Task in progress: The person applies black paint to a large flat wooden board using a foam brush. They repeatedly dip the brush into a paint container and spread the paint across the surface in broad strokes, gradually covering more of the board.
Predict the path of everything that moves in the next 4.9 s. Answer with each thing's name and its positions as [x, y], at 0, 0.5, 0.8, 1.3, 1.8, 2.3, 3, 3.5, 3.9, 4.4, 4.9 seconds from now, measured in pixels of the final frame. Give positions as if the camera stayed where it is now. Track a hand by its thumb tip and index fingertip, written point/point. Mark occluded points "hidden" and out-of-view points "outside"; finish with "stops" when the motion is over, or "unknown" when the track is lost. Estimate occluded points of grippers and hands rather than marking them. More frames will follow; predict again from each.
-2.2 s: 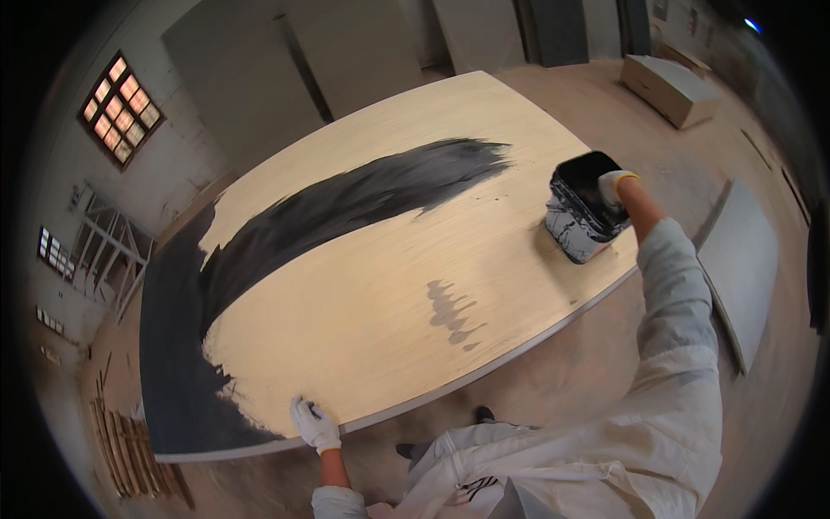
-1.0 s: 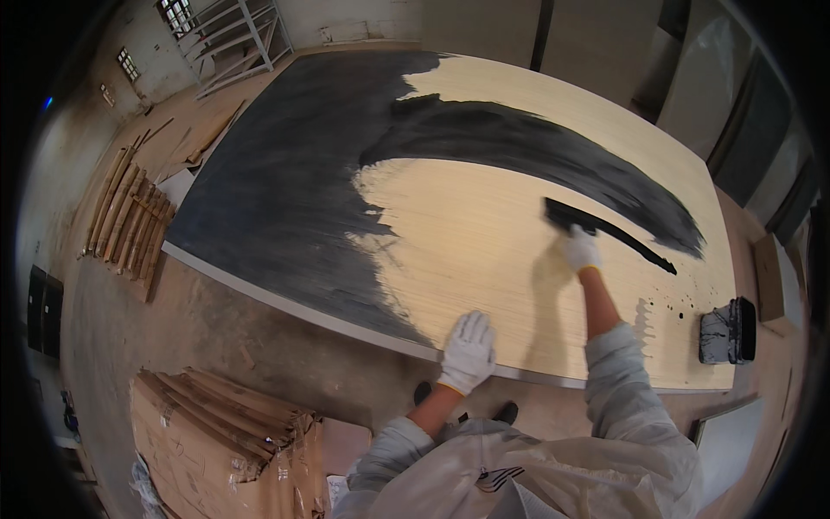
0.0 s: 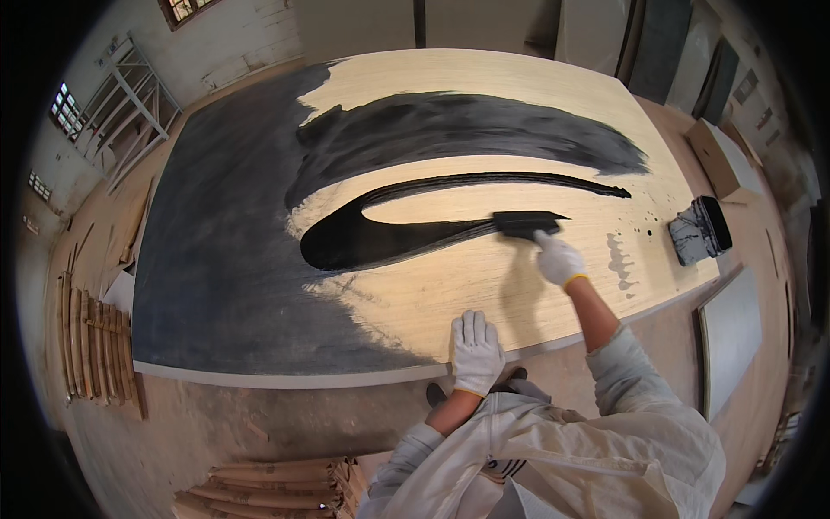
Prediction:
wide black paint brush: [525, 226] [534, 176] [581, 240] [626, 186] [639, 205] [622, 206] [577, 171] [522, 170] [497, 174] [377, 192] [342, 203]
left hand: [495, 343]/[487, 324] [487, 342]/[483, 325] [473, 349]/[472, 332] [462, 346]/[467, 332] [464, 346]/[465, 333] [463, 347]/[464, 333] [471, 344]/[472, 328] [488, 349]/[481, 329] [490, 356]/[486, 333] [495, 362]/[495, 335] [495, 366]/[498, 343]
right hand: [533, 250]/[531, 238] [543, 192]/[539, 189] [604, 258]/[596, 248] [634, 199]/[629, 191] [650, 219]/[645, 211] [638, 226]/[631, 212] [592, 191]/[586, 185] [542, 184]/[540, 177] [502, 192]/[504, 186] [405, 205]/[408, 198] [370, 214]/[371, 207]

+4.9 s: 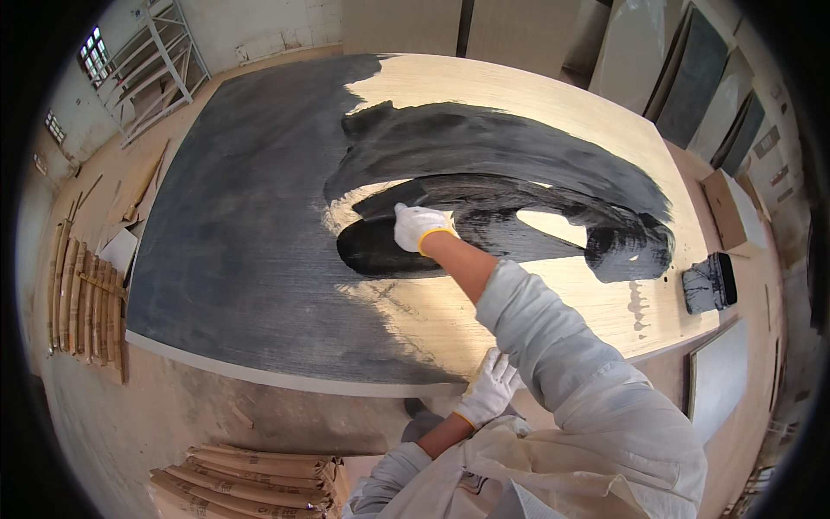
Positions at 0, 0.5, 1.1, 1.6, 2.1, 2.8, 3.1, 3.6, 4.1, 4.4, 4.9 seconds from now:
wide black paint brush: [385, 204] [528, 194] [361, 214] [371, 220] [362, 276] [404, 320] [435, 264] [412, 238] [466, 257] [440, 249] [423, 249]
left hand: [513, 388]/[519, 366] [516, 383]/[524, 360] [521, 378]/[527, 354] [523, 379]/[528, 356] [515, 375]/[520, 353] stops
right hand: [414, 221]/[414, 213] [541, 210]/[543, 201] [389, 225]/[380, 210] [414, 232]/[394, 217] [416, 253]/[386, 254] [447, 276]/[419, 300] [488, 249]/[450, 252] [465, 234]/[435, 227] [514, 250]/[481, 247] [501, 241]/[464, 235] [480, 227]/[442, 232]

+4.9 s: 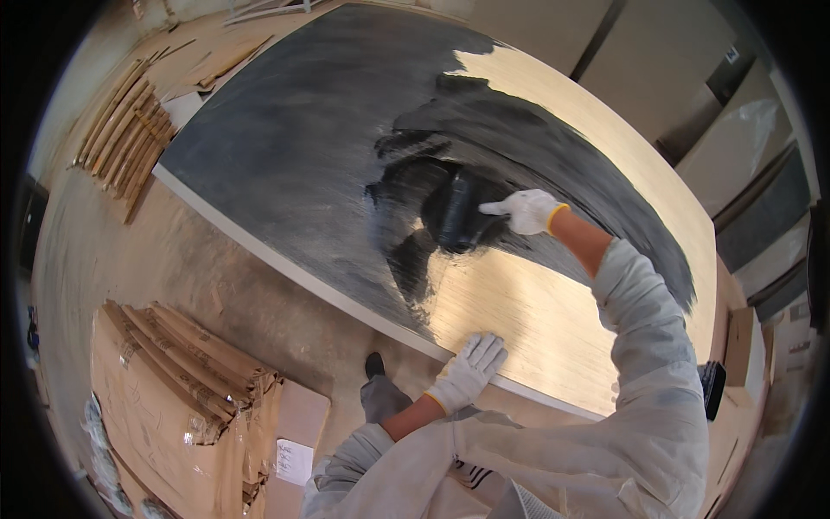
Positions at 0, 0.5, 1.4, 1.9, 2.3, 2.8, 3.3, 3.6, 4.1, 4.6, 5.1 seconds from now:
wide black paint brush: [460, 209] [435, 224] [420, 262] [464, 285] [448, 299] [445, 279] [546, 240] [580, 258] [570, 241] [558, 234] [587, 283]
left hand: [489, 374]/[502, 349] [491, 373]/[503, 348] [491, 368]/[502, 342] [498, 389]/[512, 365] [490, 394]/[505, 371] [478, 401]/[490, 385] [479, 380]/[503, 361] [479, 380]/[501, 359] [484, 382]/[506, 364] stops
right hand: [520, 215]/[484, 204] [495, 214]/[458, 210] [478, 265]/[439, 260] [526, 271]/[487, 270] [485, 323]/[473, 303] [466, 314]/[474, 293] [571, 278]/[572, 275] [559, 258]/[558, 260] [574, 261]/[572, 265] [564, 259]/[564, 262] [594, 310]/[594, 308]

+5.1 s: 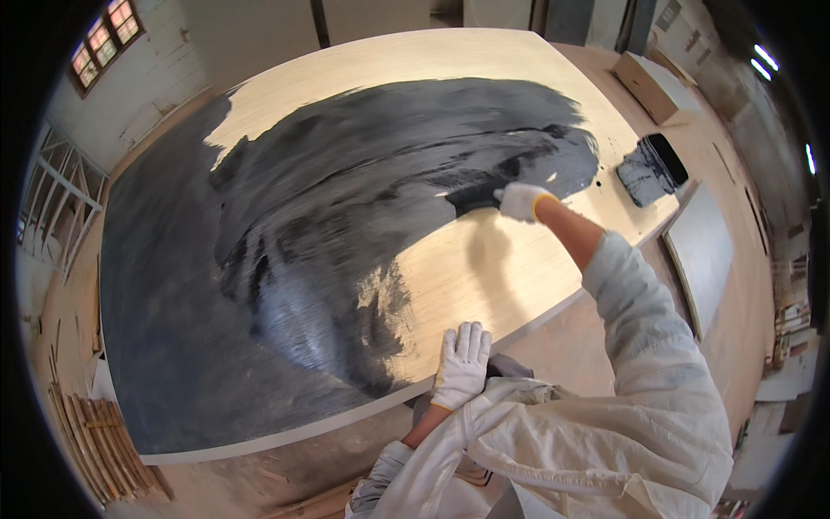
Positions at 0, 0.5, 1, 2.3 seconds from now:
wide black paint brush: [476, 197] [474, 189] [537, 197] [547, 137]
left hand: [483, 358]/[483, 333] [478, 360]/[479, 333] [467, 369]/[471, 340] [463, 377]/[456, 343]
right hand: [503, 211]/[501, 208] [497, 205]/[498, 206] [565, 204]/[551, 192] [573, 151]/[566, 140]

